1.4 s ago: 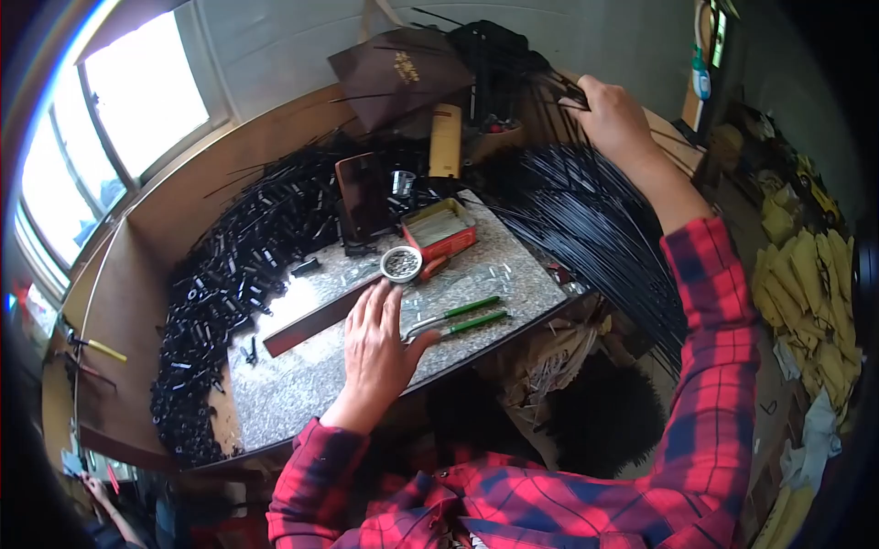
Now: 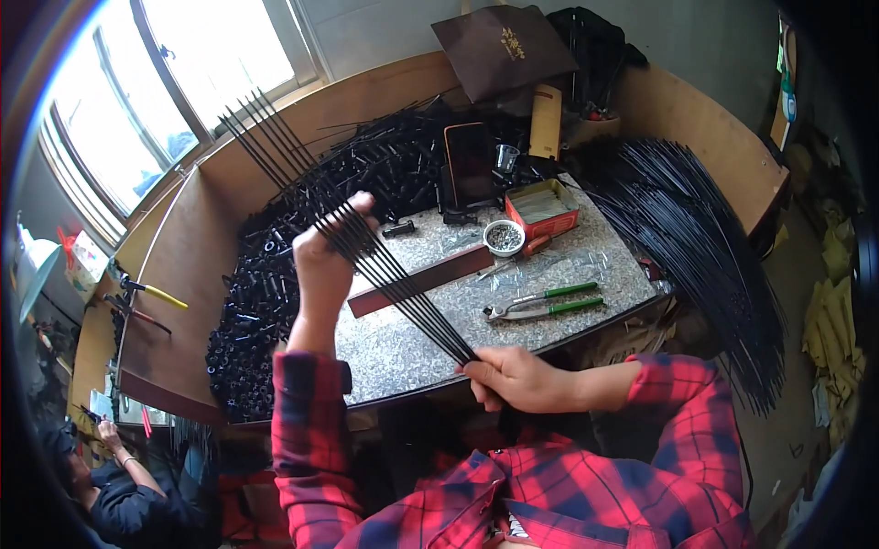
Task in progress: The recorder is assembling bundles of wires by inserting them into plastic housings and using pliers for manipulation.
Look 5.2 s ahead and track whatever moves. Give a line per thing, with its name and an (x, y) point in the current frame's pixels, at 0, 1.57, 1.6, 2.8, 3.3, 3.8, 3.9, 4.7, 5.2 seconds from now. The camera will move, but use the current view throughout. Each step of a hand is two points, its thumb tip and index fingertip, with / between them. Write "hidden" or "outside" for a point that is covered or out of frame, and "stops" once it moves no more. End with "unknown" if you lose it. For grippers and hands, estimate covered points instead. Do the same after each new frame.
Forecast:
bundle of black umbrella ribs: (368, 258) (421, 318) (421, 316) hidden (423, 320) stops
single black umbrella rib: hidden hidden hidden (481, 270) (452, 250) (457, 315) (454, 319) hidden hidden
left hand: (360, 222)/(366, 201) (464, 396)/(448, 340) (465, 397)/(449, 340) unknown
right hand: (466, 370)/(471, 385) (676, 211)/(680, 213) (678, 205)/(684, 207) (462, 242)/(470, 249) (458, 314)/(461, 318) (468, 377)/(482, 360) (470, 381)/(486, 360) (492, 324)/(479, 306) (553, 209)/(551, 203)

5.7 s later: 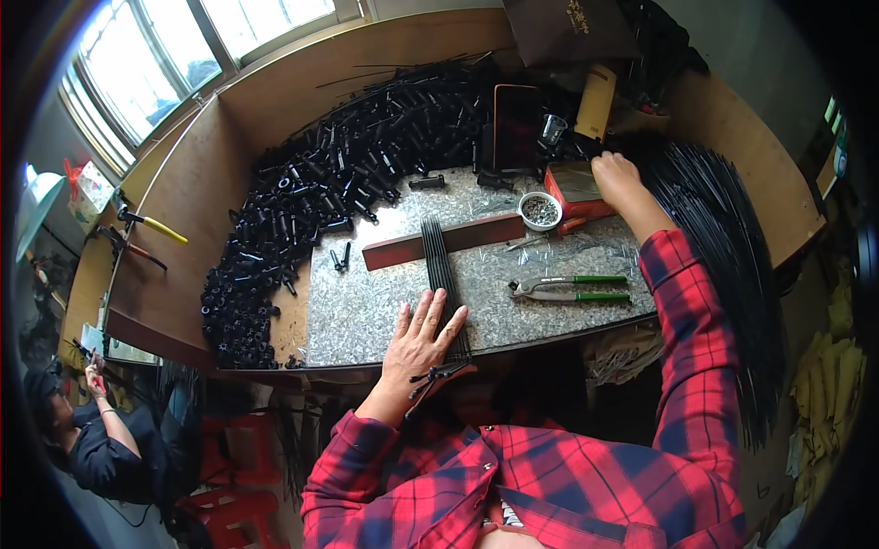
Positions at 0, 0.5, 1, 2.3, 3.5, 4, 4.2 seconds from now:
right hand: (602, 172)/(597, 171) (483, 222)/(472, 220) (482, 222)/(481, 222) (480, 220)/(474, 218) (476, 219)/(464, 219) stops

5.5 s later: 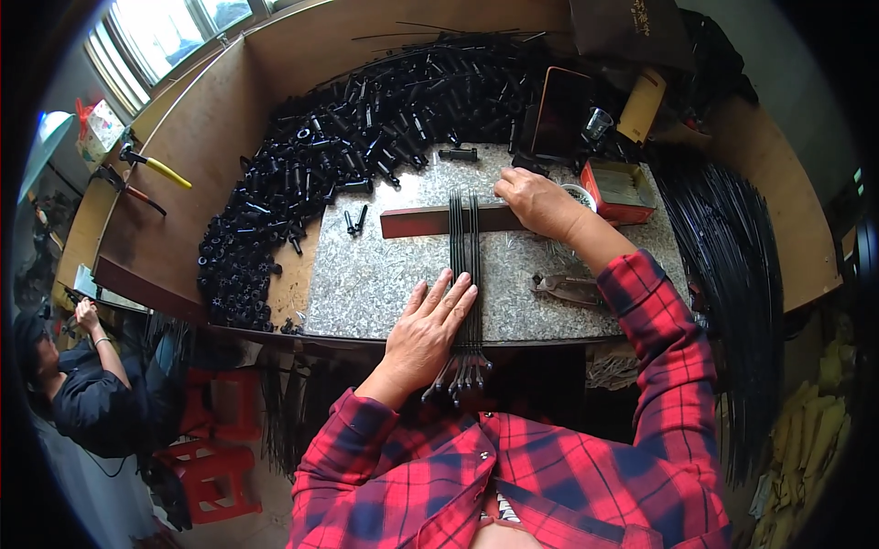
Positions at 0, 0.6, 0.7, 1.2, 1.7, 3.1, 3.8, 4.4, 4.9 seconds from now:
thin metal wire pin: (485, 199) (477, 197) (476, 197) (473, 197) (457, 200) (477, 196) (474, 197) stops
left hand: (452, 327)/(473, 286) (479, 361)/(469, 287) (480, 361)/(468, 286) (479, 362)/(468, 285) (481, 360)/(474, 289) (482, 354)/(474, 287) unknown
right hand: (514, 197)/(507, 194) (505, 196)/(498, 194) (504, 198)/(498, 196) (502, 198)/(494, 195) (488, 199)/(469, 192) (510, 200)/(500, 196) (507, 201)/(500, 199) (508, 199)/(492, 193) (501, 199)/(485, 191)

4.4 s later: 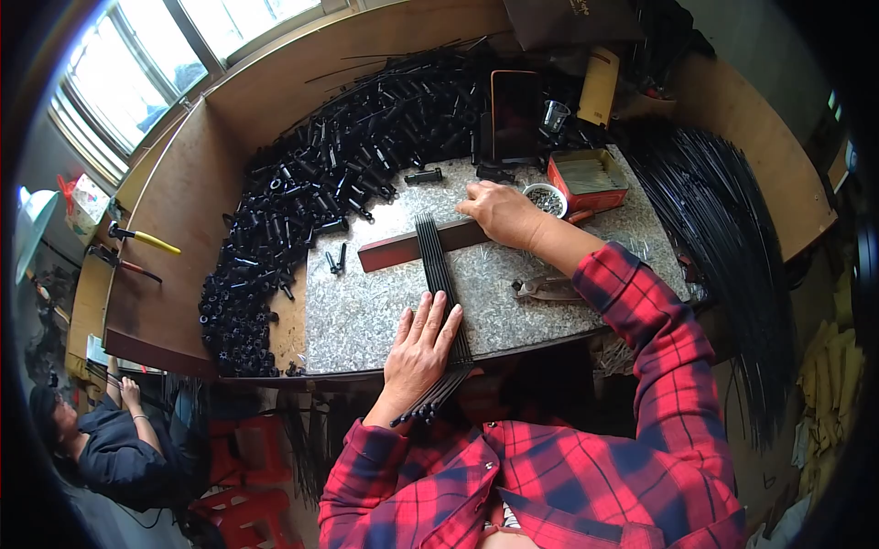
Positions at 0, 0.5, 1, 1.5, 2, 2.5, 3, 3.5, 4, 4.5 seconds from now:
bundle of black umbrella ribs: hidden hidden hidden (438, 284) (442, 280) (443, 276) (394, 327) (389, 338) (377, 345) (375, 336)
thin metal wire pin: (444, 217) (439, 217) (433, 217) (426, 221) hidden hidden hidden hidden hidden hidden
thin metal wire pin: hidden hidden hidden hidden hidden hidden hidden (505, 274) (498, 336) (501, 345)
right hand: (478, 212)/(462, 208) (471, 213)/(454, 208) (465, 210)/(448, 207) (454, 212)/(435, 207) (536, 162)/(521, 156) (600, 176)/(602, 172) (573, 168)/(579, 172) (554, 261)/(536, 247) (546, 332)/(513, 331) (547, 337)/(507, 341)

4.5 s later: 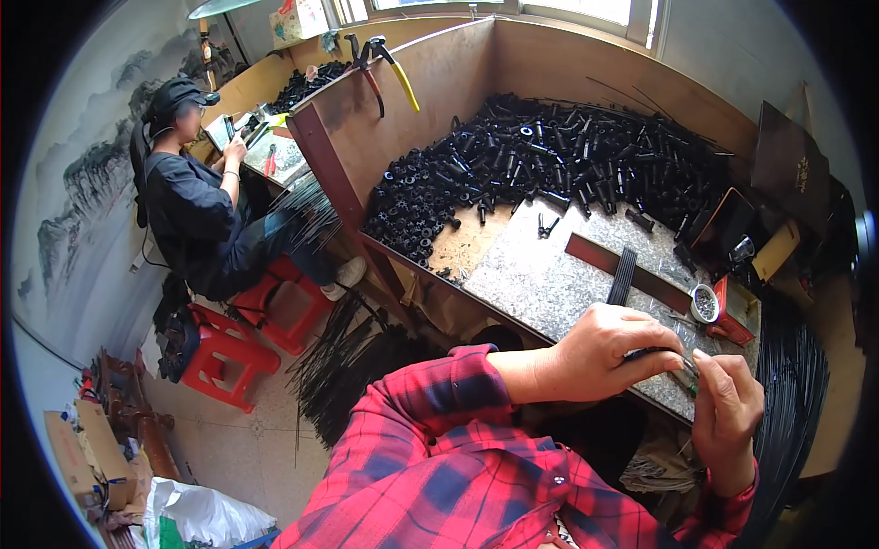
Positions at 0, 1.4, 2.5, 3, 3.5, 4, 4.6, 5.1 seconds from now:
bundle of black umbrella ribs: (618, 295) (627, 299) (649, 305) (626, 307) (722, 287) (624, 324) (556, 317) (652, 329)
thin metal wire pin: (685, 358) (686, 357) (673, 357) (630, 350) (656, 349) (616, 395) (370, 240) hidden
left hand: (671, 368)/(676, 347) (654, 373)/(665, 351) (645, 392)/(666, 350) (620, 401)/(640, 353) (625, 366)/(642, 315) (642, 301)/(640, 301) (537, 292)/(544, 297) (601, 390)/(613, 379)
right hand: (707, 373)/(701, 354) (705, 371)/(709, 355) (691, 372)/(696, 352) (656, 372)/(663, 348) (802, 247)/(793, 228) unknown

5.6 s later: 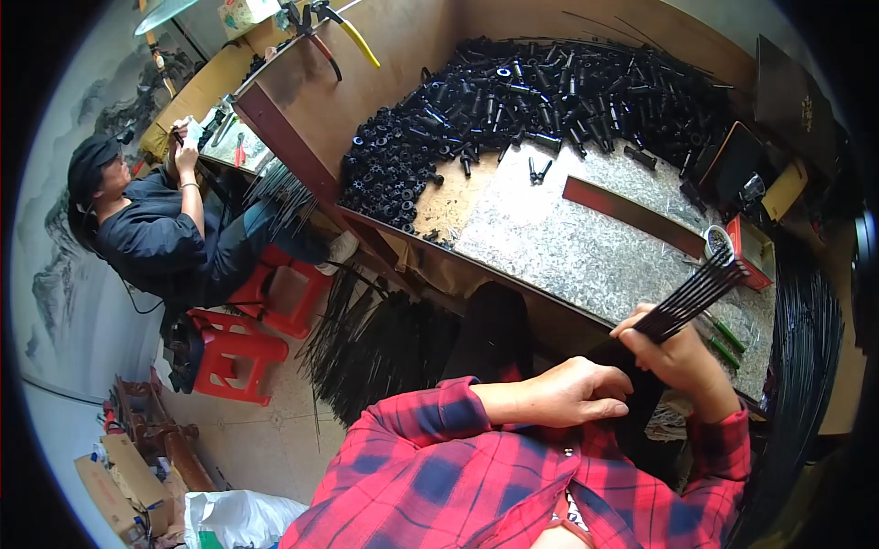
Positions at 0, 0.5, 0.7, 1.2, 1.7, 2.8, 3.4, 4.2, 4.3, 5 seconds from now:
bundle of black umbrella ribs: (666, 318) (642, 313) (624, 311) (656, 347) (601, 345) (604, 347) (596, 352) stops
black plastic housing: hidden hidden hidden hidden hidden hidden (592, 253) (601, 261) (601, 262) (605, 272)
left hand: (622, 411)/(627, 391) (629, 335)/(639, 294) (673, 279)/(675, 188) (684, 366)/(717, 293) (602, 281)/(608, 258) (454, 187)/(446, 183) (584, 245)/(593, 226) (595, 257)/(607, 236) (594, 257)/(607, 237) (592, 283)/(606, 267)
right hand: (628, 334)/(620, 335) (606, 340)/(602, 342) (591, 349)/(596, 344) (611, 337)/(596, 323) (601, 315)/(598, 310) (606, 307)/(601, 318) (602, 310)/(590, 323) stops

